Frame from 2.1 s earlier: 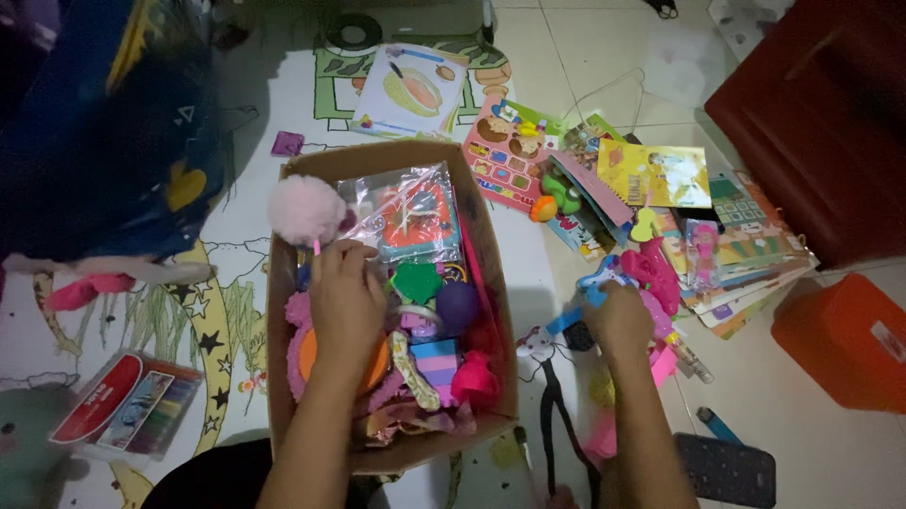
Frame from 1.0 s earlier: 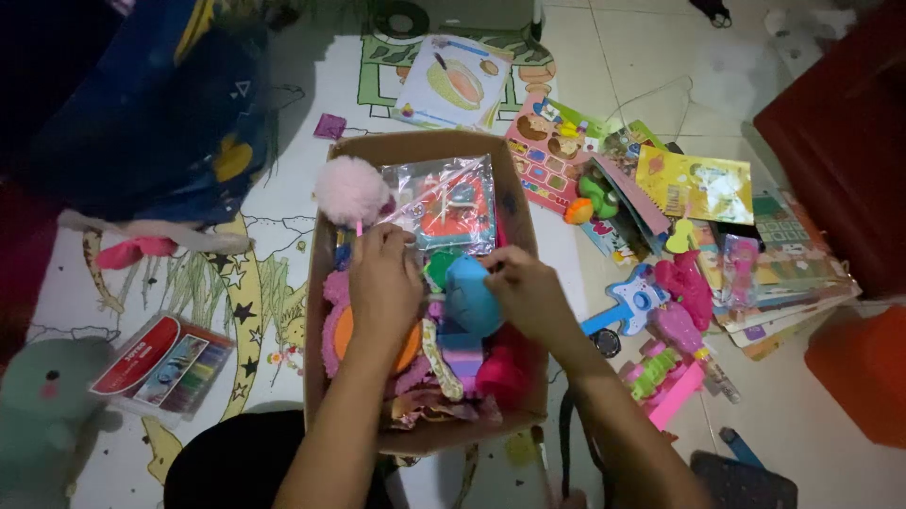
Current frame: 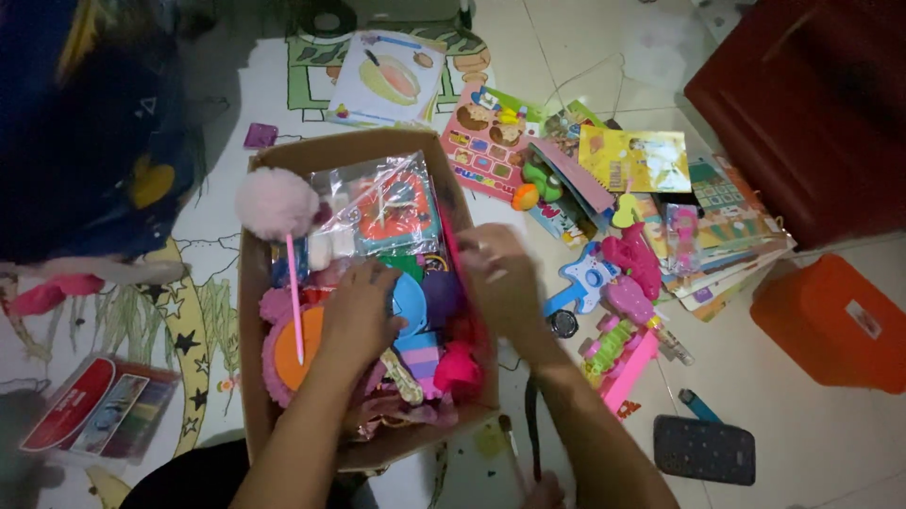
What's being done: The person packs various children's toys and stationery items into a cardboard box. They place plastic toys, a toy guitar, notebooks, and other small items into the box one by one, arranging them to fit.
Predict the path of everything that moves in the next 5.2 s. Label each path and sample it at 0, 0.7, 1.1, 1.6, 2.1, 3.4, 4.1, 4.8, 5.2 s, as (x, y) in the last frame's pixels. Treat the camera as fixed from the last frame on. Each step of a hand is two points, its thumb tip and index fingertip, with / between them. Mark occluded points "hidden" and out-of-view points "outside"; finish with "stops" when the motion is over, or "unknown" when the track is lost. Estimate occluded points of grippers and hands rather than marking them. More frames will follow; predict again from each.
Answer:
round light blue plastic toy: (408, 305) (413, 302) (410, 299) (404, 298) (333, 318) stops
pink dinosaur toy gun: (633, 259) (633, 259) (626, 242) (639, 237) (516, 167) (353, 219) (381, 203) (385, 249) (415, 328)
left hand: (403, 325)/(399, 276) (405, 326)/(400, 276) (406, 327)/(400, 276) (406, 326)/(399, 276) (331, 257)/(322, 235) (358, 266)/(360, 243) (322, 276)/(319, 258) (321, 288)/(315, 257) (313, 269)/(313, 245)
right hand: (464, 257)/(465, 243) (596, 305)/(618, 281) (598, 270)/(615, 243) (643, 253)/(655, 247) (576, 189)/(598, 156) (385, 256)/(398, 264) (454, 196)/(433, 212) (433, 212)/(432, 209) (416, 257)/(404, 260)

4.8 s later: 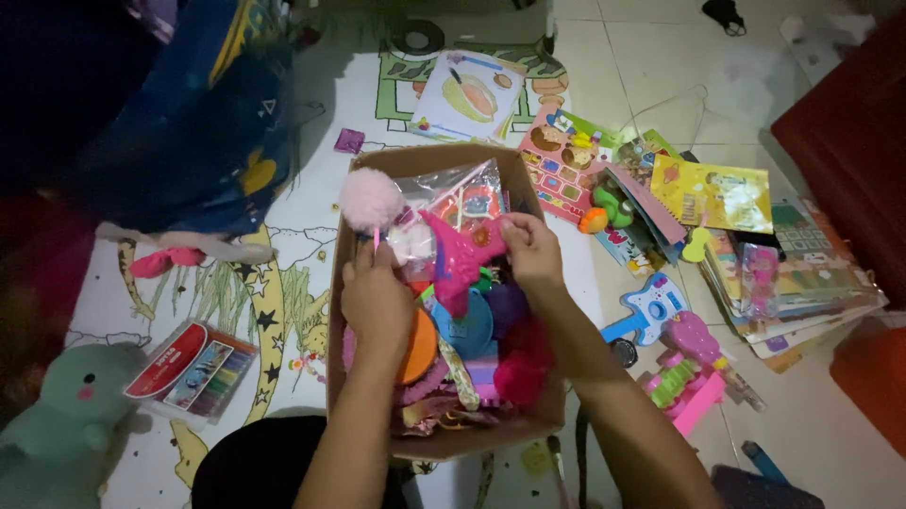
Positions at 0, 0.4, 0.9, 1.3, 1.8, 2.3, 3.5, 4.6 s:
pink dinosaur toy gun: (460, 254) (495, 330) (442, 386) (443, 388) (480, 375) stops
pink butterfly wand: (705, 349) (705, 349) (705, 349) (705, 349) (705, 349) (685, 323) (506, 284) (506, 296)
left hand: (392, 284)/(390, 254) (388, 266)/(390, 243) (391, 264)/(398, 245) (432, 265)/(443, 259) (445, 273)/(451, 267) (442, 271)/(448, 265) (481, 291)/(491, 257) (504, 341)/(504, 271)
right hand: (504, 224)/(503, 221) (493, 265)/(478, 267) (446, 350)/(444, 344) (453, 335)/(454, 325) (567, 272)/(565, 255) (651, 337)/(688, 311) (501, 321)/(474, 313) (613, 349)/(615, 340)

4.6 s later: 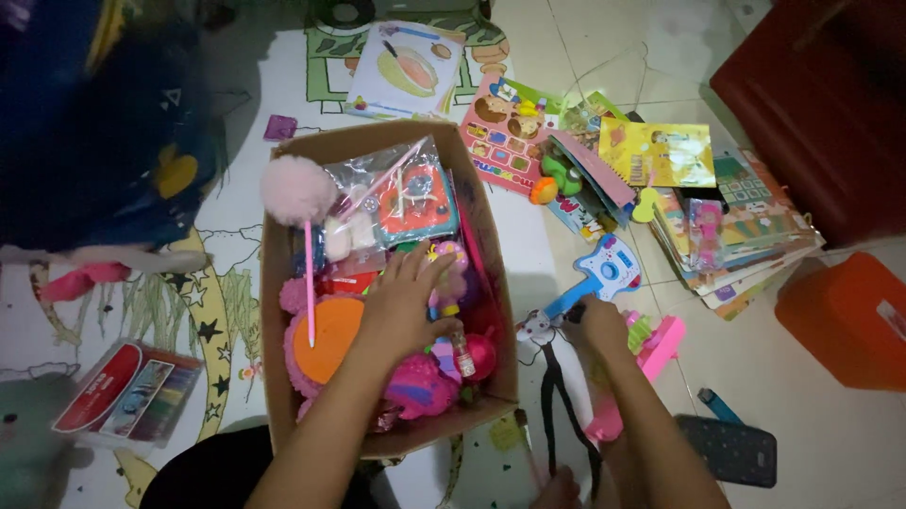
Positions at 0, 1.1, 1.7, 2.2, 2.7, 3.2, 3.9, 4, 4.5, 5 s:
yellow spiky toy: (604, 372) (604, 372) (604, 372) (624, 247) (494, 225) hidden hidden hidden hidden hidden
green toy with pink wheels: (637, 332) (637, 332) (637, 332) (637, 332) (637, 332) (637, 332) (627, 343) (628, 299) (393, 232) (381, 270)
left hand: (457, 328)/(451, 257) (451, 324)/(442, 256) (450, 321)/(442, 250) (393, 245)/(373, 216) (398, 250)/(383, 225) (408, 253)/(395, 229) (332, 249)/(328, 221) (302, 244)/(302, 221) (293, 249)/(294, 228) (332, 248)/(330, 221)
right hand: (573, 321)/(574, 312) (538, 253)/(535, 250) (514, 428)/(494, 412) (606, 262)/(617, 231) (475, 228)/(489, 218) (587, 250)/(593, 242) (621, 324)/(640, 311) (617, 286)/(645, 270) (402, 240)/(420, 214) (378, 290)/(375, 259)

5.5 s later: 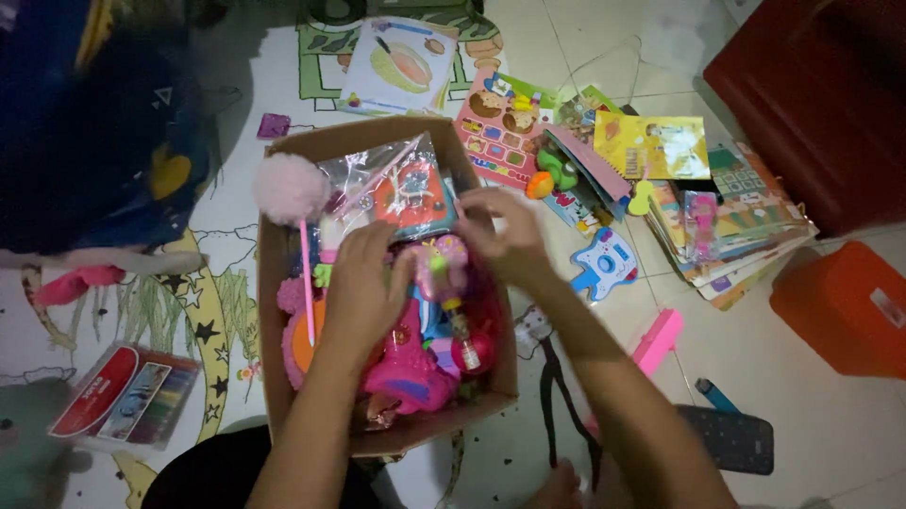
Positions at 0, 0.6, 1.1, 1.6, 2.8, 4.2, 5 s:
long pink plastic case: (653, 346) (653, 346) (653, 346) (653, 346) (653, 346) (653, 346) (611, 324)
left hand: (410, 256)/(397, 231) (444, 298)/(425, 238) (447, 292)/(425, 235) (446, 292)/(425, 236) (423, 270)/(414, 236) stops
right hand: (454, 224)/(457, 206) (539, 322)/(543, 310) (509, 341)/(508, 314) (504, 343)/(506, 316) (529, 232)/(543, 216) (531, 296)/(536, 284) (635, 348)/(644, 339)

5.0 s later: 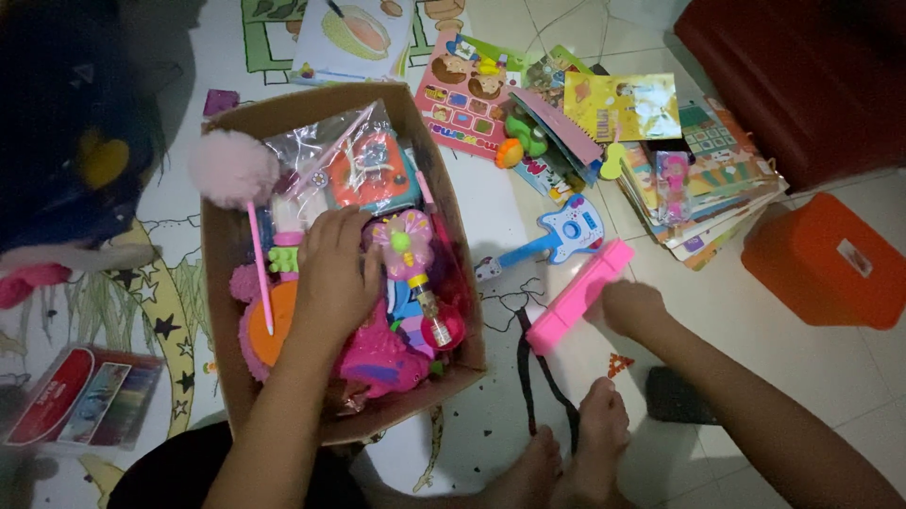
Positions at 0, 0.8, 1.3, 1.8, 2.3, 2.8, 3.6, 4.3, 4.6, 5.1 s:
pink butterfly wand: (409, 260) (409, 260) (409, 260) (409, 260) (409, 260) (409, 260) (409, 260) (409, 260) (411, 229) (408, 227)
black phone case: (682, 396) (682, 396) (682, 396) (669, 355) (635, 280) (309, 302) (388, 282) (418, 304) (427, 327) (433, 312)
left hand: (377, 250)/(371, 217) (375, 248)/(371, 217) (369, 238)/(371, 214) (373, 245)/(370, 216) (364, 247)/(360, 215) (247, 229)/(235, 198) (272, 229)/(268, 202) (384, 264)/(371, 217) (426, 311)/(418, 236) (442, 303)/(410, 223)
right hand: (605, 317)/(613, 309) (544, 279)/(543, 238) (647, 377)/(642, 336) (666, 389)/(658, 325) (627, 310)/(648, 264) (394, 348)/(364, 224) (422, 270)/(426, 218) (414, 257)/(408, 223) (427, 256)/(422, 233) (573, 172)/(578, 164)

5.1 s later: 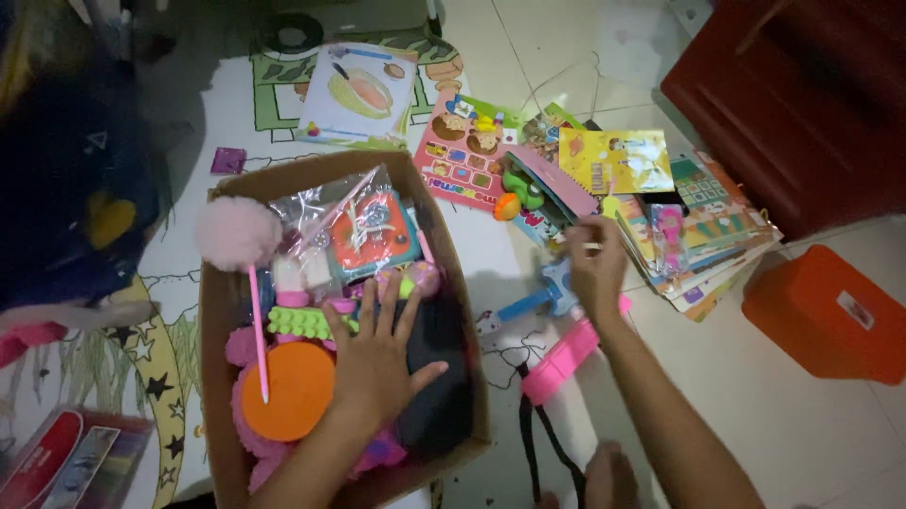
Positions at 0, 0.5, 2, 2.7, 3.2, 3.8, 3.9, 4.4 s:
small yellow guitar-shaped toy: (610, 208) (612, 207) (426, 234) (426, 234) (426, 234) (426, 234) (426, 234) hidden
green and orange toy: (517, 197) (517, 197) (522, 205) (545, 154) (353, 267) (347, 257) (349, 258) (354, 278)
left hand: (443, 363)/(411, 283) (446, 363)/(410, 287) (358, 271)/(339, 234) (338, 261)/(313, 214) (275, 253)/(258, 204) (369, 278)/(344, 218) (364, 288)/(340, 228) (319, 238)/(296, 218)
right hand: (573, 229)/(578, 221) (597, 209)/(611, 209) (513, 223)/(527, 224) (569, 155)/(561, 159) (373, 263)/(373, 251) (374, 266)/(365, 237) (369, 261)/(373, 238) (364, 263)/(371, 246)

